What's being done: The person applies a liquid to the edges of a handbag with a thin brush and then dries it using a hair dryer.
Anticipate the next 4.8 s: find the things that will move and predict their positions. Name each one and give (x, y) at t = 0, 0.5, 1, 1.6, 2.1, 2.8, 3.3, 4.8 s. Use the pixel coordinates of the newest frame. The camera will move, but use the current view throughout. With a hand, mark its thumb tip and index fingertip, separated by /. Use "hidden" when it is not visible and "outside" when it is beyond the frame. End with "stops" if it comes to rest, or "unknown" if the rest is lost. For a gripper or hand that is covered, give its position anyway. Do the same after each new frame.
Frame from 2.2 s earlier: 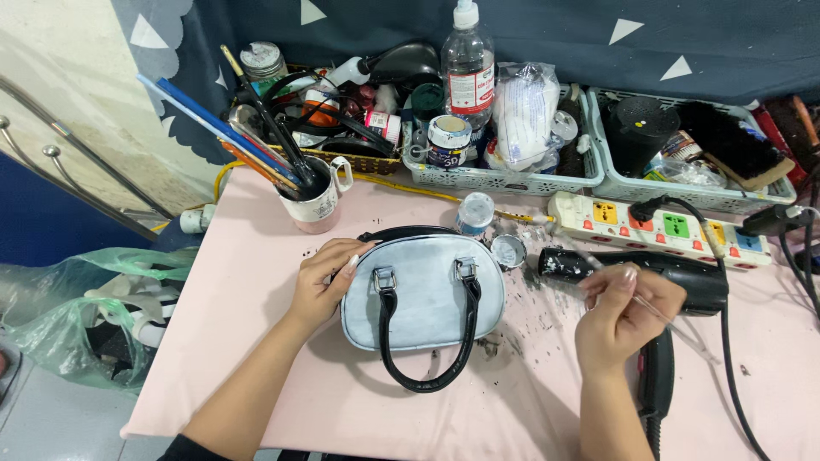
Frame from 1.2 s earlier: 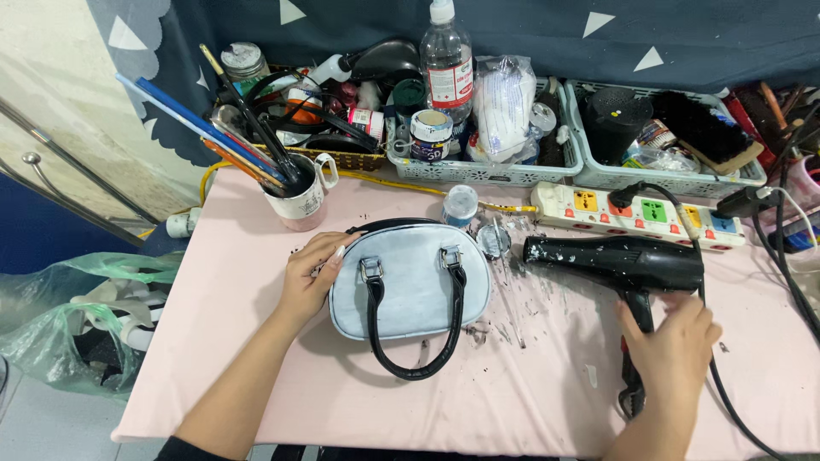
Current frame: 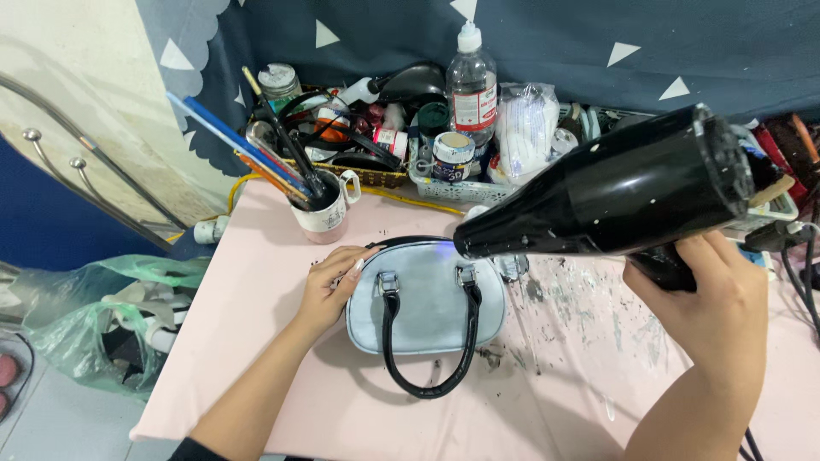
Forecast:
black hair dryer: (628, 190) (641, 197) (637, 208) (636, 213) (620, 218) (643, 213) (659, 210) (655, 209)
right hand: (632, 264)/(657, 231) (645, 263)/(669, 241) (638, 271)/(663, 252) (643, 272)/(672, 257) (619, 268)/(650, 251) (637, 265)/(669, 250) (660, 272)/(685, 253) (662, 276)/(685, 251)

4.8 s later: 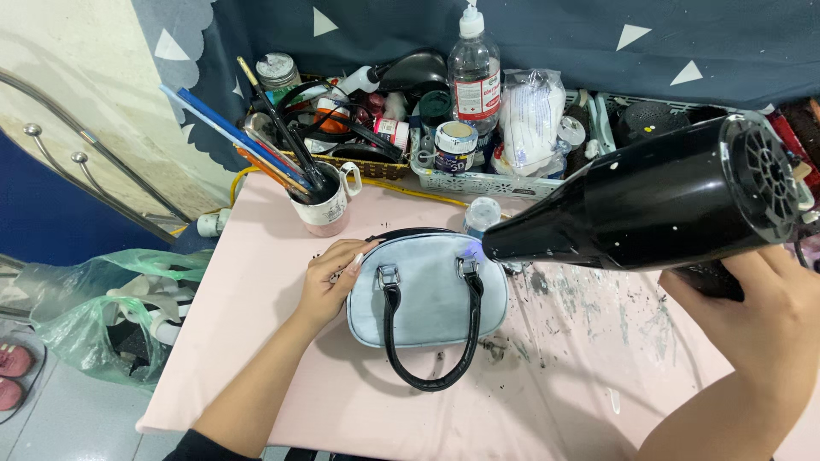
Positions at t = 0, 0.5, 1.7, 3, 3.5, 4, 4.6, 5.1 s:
black hair dryer: (666, 200) (675, 207) (675, 212) (651, 216) (677, 208) (672, 209) (655, 174) (673, 291)
right hand: (673, 270)/(697, 244) (673, 271)/(698, 250) (670, 270)/(697, 253) (651, 267)/(688, 248) (671, 268)/(704, 243) (670, 265)/(704, 248) (628, 261)/(645, 246) (662, 344)/(662, 345)

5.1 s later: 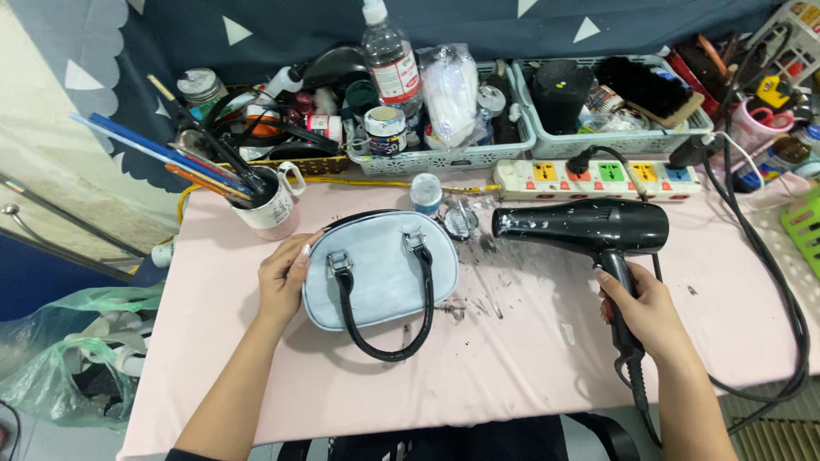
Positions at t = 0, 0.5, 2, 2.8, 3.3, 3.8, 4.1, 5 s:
black hair dryer: (600, 227) (587, 222) (573, 220) stops
thin paintbrush: (482, 274) (482, 274) (524, 234) (499, 243) (498, 241) (502, 248) (502, 247) (530, 234)
right hand: (598, 276)/(600, 277) (577, 265)/(596, 255) (517, 231)/(518, 233) (491, 244)/(494, 249) (500, 239)/(503, 245) (498, 244)/(499, 245) (500, 244)/(500, 246) (532, 230)/(532, 230)

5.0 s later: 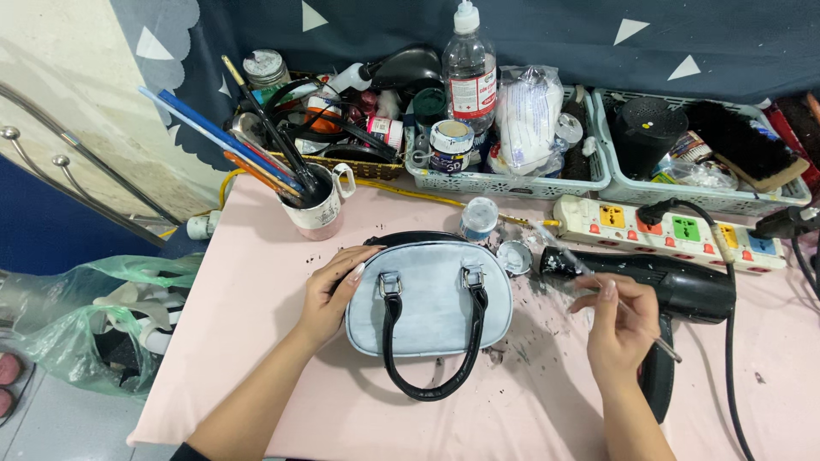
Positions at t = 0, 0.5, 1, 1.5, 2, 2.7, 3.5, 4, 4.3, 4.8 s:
thin paintbrush: (611, 296) (558, 336) (537, 342) (532, 339) (525, 337) (535, 342) (517, 332) (519, 330) (526, 332) (541, 337)
right hand: (605, 285)/(605, 284) (537, 306)/(548, 307) (521, 320)/(535, 323) (514, 320)/(526, 321) (511, 320)/(523, 323) (513, 317)/(526, 322) (507, 320)/(518, 323) (510, 318)/(520, 322) (515, 317)/(525, 322) (527, 316)/(535, 322)

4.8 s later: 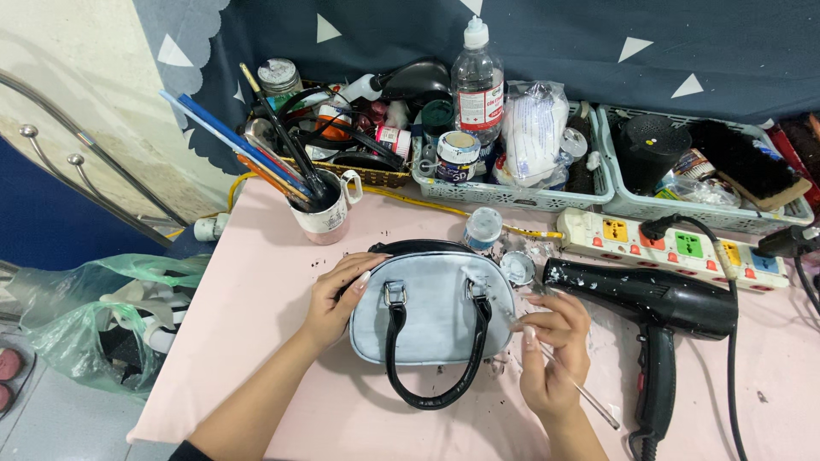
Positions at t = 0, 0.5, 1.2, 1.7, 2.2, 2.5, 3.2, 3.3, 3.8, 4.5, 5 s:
thin paintbrush: (542, 348) (556, 353) (560, 350) (553, 343) (562, 344) (566, 351) (575, 351) (577, 351) (566, 347) (579, 353) (593, 363)
right hand: (529, 327)/(537, 333) (537, 327)/(545, 334) (545, 327)/(552, 334) (544, 327)/(552, 334) (549, 328)/(556, 334) (551, 327)/(556, 336) (561, 328)/(568, 335) (558, 327)/(567, 334) (559, 328)/(566, 338) (568, 331)/(577, 339) (573, 331)/(580, 340)

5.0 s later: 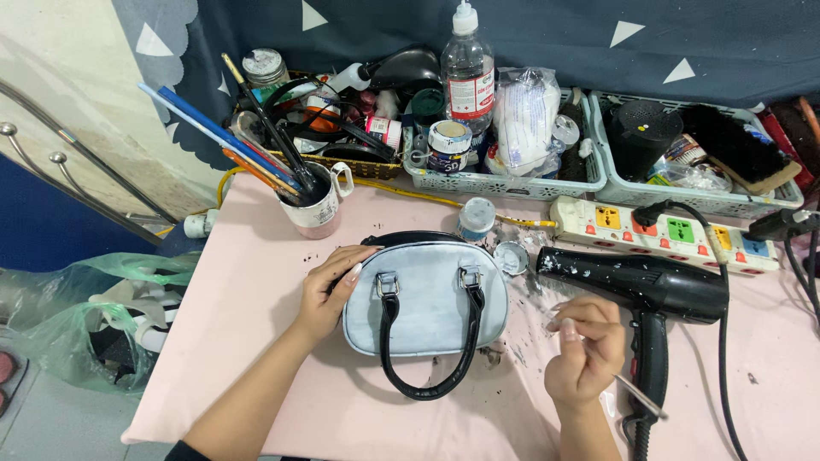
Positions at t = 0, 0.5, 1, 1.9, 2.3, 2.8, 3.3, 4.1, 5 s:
thin paintbrush: (587, 350) (548, 337) (510, 323) (561, 292) (560, 254) (534, 252) (535, 253) (557, 245) (577, 245)
right hand: (567, 318)/(575, 327) (542, 324)/(553, 331) (504, 314)/(513, 317) (530, 275)/(537, 282) (520, 244)/(526, 251) (502, 245)/(508, 251) (505, 244)/(512, 251) (531, 245)/(536, 241) (553, 250)/(560, 247)

